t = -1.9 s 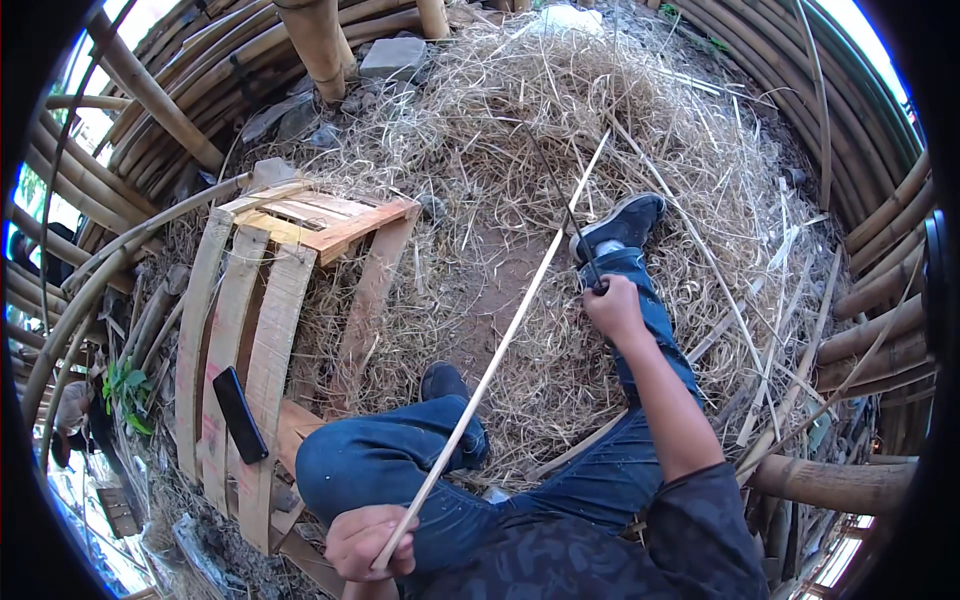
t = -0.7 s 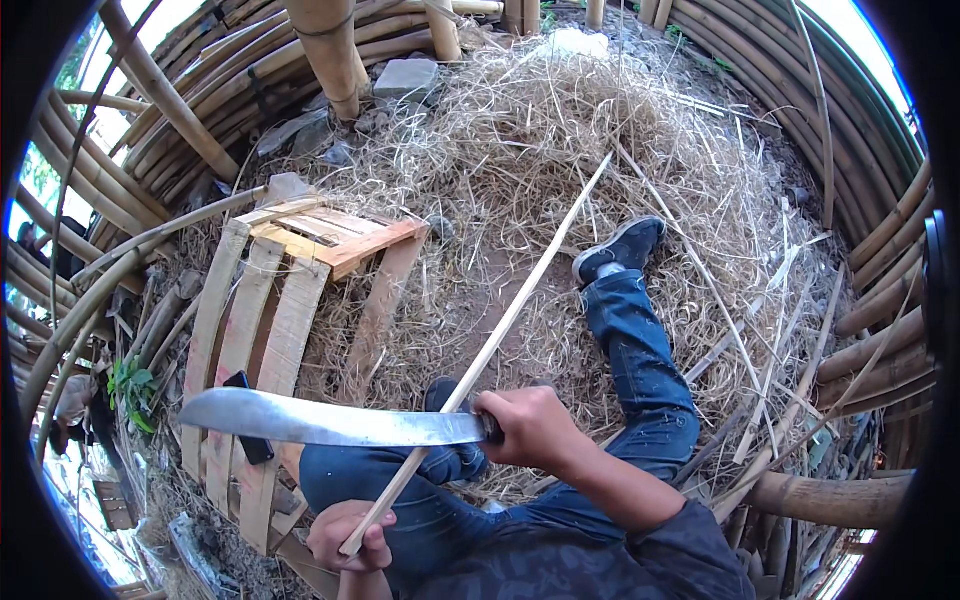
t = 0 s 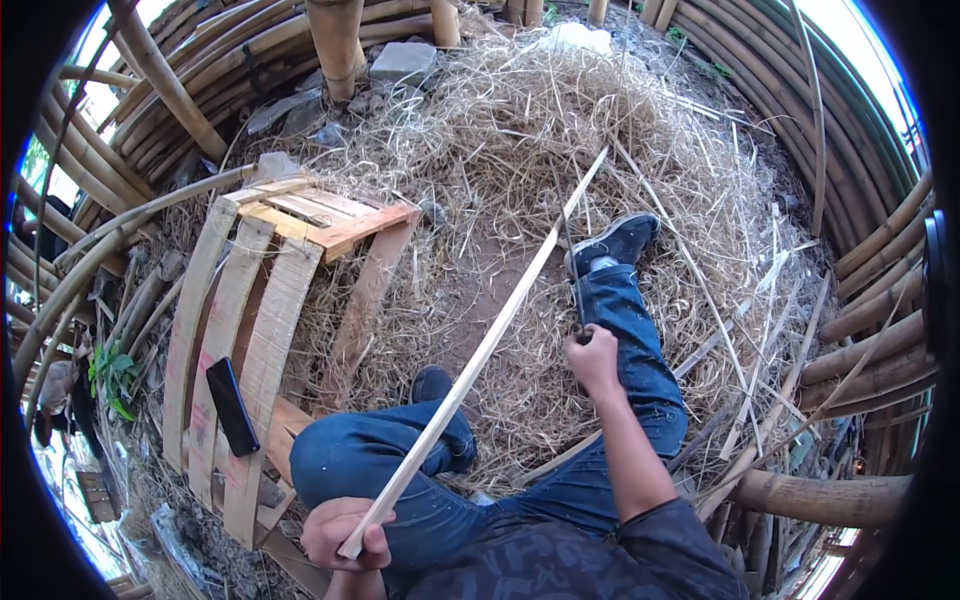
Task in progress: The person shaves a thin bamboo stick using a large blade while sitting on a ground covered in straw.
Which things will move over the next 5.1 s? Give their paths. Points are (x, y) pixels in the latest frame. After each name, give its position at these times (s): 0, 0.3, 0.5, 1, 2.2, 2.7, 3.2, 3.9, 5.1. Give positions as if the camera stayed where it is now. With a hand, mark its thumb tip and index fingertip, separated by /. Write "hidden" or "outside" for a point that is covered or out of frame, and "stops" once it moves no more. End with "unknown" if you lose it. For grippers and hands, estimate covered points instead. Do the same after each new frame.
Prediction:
thin bamboo stick: (489, 343) (482, 342) (477, 350) (461, 365) (473, 357) (451, 379) (465, 406) (493, 401) (490, 384)
machete with black handle: (573, 270) (406, 331) (328, 433) (529, 231) (488, 289) (358, 343) (546, 335) (511, 290) (562, 289)
left hand: (378, 521)/(364, 518) (370, 518)/(358, 514) (374, 508)/(363, 506) (355, 524)/(357, 526) (366, 505)/(361, 508) (367, 506)/(357, 512) (408, 524)/(393, 519) (439, 528)/(420, 522) (423, 524)/(402, 520)
right hand: (571, 336)/(579, 336) (465, 421)/(477, 411) (456, 442)/(463, 421) (551, 314)/(561, 311) (509, 387)/(516, 377) (480, 422)/(488, 409) (539, 385)/(550, 382) (566, 373)/(577, 370) (558, 398)/(568, 407)

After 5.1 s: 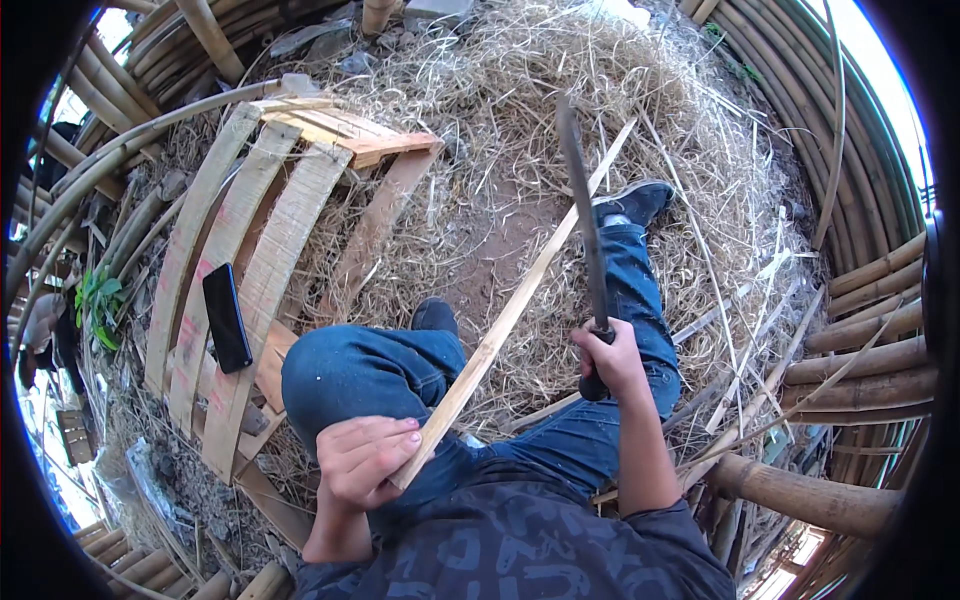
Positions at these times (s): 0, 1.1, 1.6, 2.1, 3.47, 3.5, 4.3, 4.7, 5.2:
thin bamboo stick: (521, 297) (496, 321) (503, 312) (511, 307) (521, 282) (521, 282) (511, 280) (513, 273) (522, 273)
machete with black handle: (588, 225) (389, 333) (571, 256) (391, 354) (585, 208) (585, 209) (568, 219) (554, 225) (568, 212)
left hand: (432, 448)/(411, 442) (416, 445)/(414, 432) (416, 439)/(408, 437) (406, 442)/(410, 434) (401, 437)/(402, 430) (398, 437)/(401, 431) (395, 424)/(391, 417) stops
right hand: (572, 333)/(580, 344) (484, 418)/(511, 400) (591, 327)/(595, 353) (471, 399)/(523, 384) (584, 282)/(601, 258) (584, 283)/(599, 261) (573, 293)/(579, 283) (572, 300)/(577, 287) (569, 282)/(577, 277)

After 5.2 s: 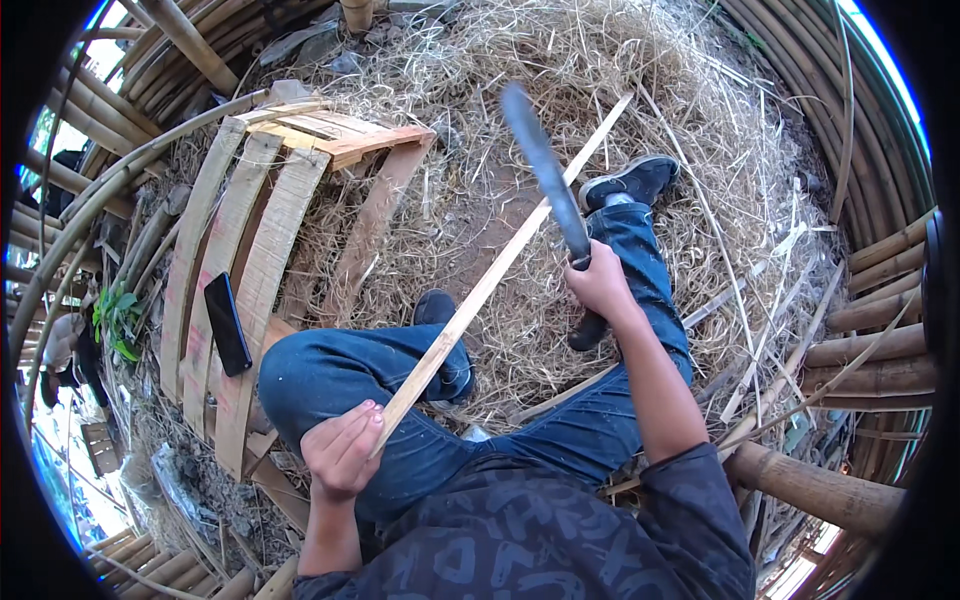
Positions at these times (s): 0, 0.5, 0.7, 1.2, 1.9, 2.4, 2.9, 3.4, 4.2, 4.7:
thin bamboo stick: (502, 264) (502, 267) (493, 272) (486, 276) (464, 297) (465, 297) (447, 321) (449, 329) (452, 328) (457, 317)
machete with black handle: (559, 195) (570, 194) (543, 219) (565, 193) (488, 269) (523, 246) (431, 315) (404, 351) (366, 390) (347, 432)
left hand: (380, 427)/(378, 417) (383, 427)/(379, 417) (373, 429)/(371, 418) (375, 424)/(372, 412) (378, 419)/(368, 411) (381, 420)/(373, 410) (381, 421)/(368, 416) (384, 422)/(372, 418) (389, 423)/(375, 425) (393, 412)/(377, 411)
right hand: (564, 269)/(574, 262) (569, 266)/(579, 259) (550, 295)/(560, 277) (574, 259)/(583, 251) (510, 363)/(518, 334) (533, 331)/(540, 317) (475, 426)/(473, 387) (463, 466)/(464, 415) (450, 508)/(442, 458) (436, 521)/(422, 475)

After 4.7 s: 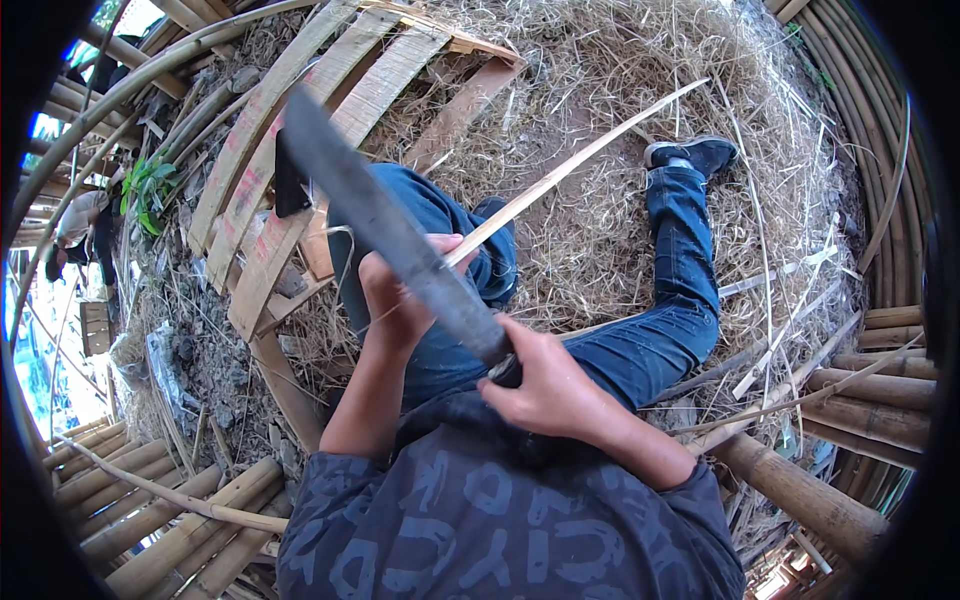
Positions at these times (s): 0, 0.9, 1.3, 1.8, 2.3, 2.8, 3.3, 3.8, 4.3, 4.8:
thin bamboo stick: (562, 169) (569, 195) (563, 201) (572, 189) (566, 180) (568, 178) (563, 174) stops
machete with black handle: (417, 262) (533, 181) (591, 195) (593, 207) (615, 151) (628, 122) (627, 133) stops
left hand: (470, 254)/(457, 244) (250, 345)/(273, 292) (390, 407)/(376, 406) (443, 319)/(443, 292) (438, 297)/(425, 296) (443, 294)/(432, 293) (440, 289)/(429, 292) (441, 286)/(429, 285) stops
right hand: (484, 383)/(480, 329) (503, 267)/(520, 263) (561, 275)/(574, 276) (581, 290)/(609, 257) (592, 207)/(613, 193) (622, 175)/(634, 175) (613, 187)/(615, 188) (622, 195)/(626, 193) (613, 189)/(628, 194) (619, 187)/(625, 188)

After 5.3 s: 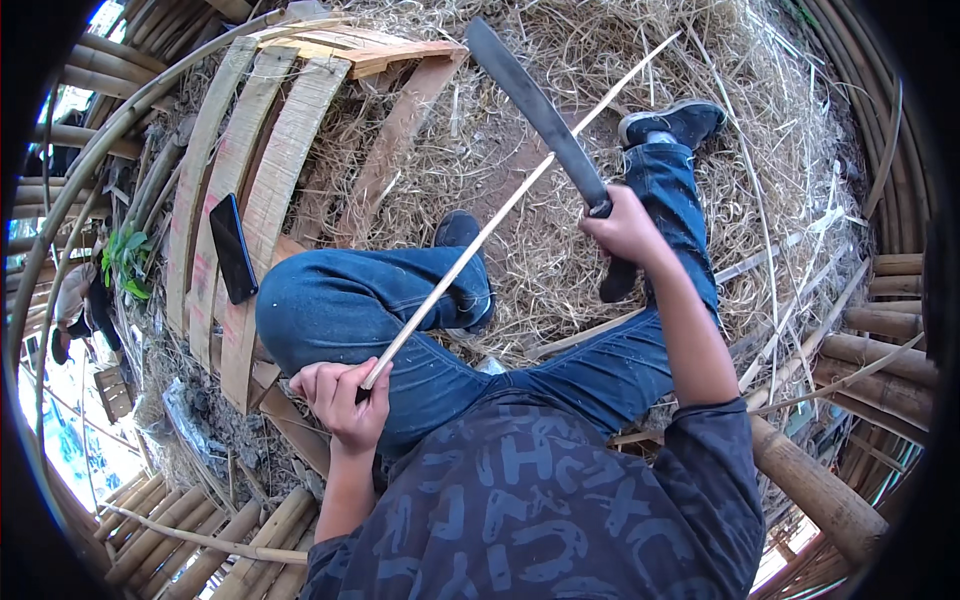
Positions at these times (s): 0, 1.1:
machete with black handle: (562, 142) (565, 166)
right hand: (588, 215)/(592, 213) (568, 249)/(575, 244)

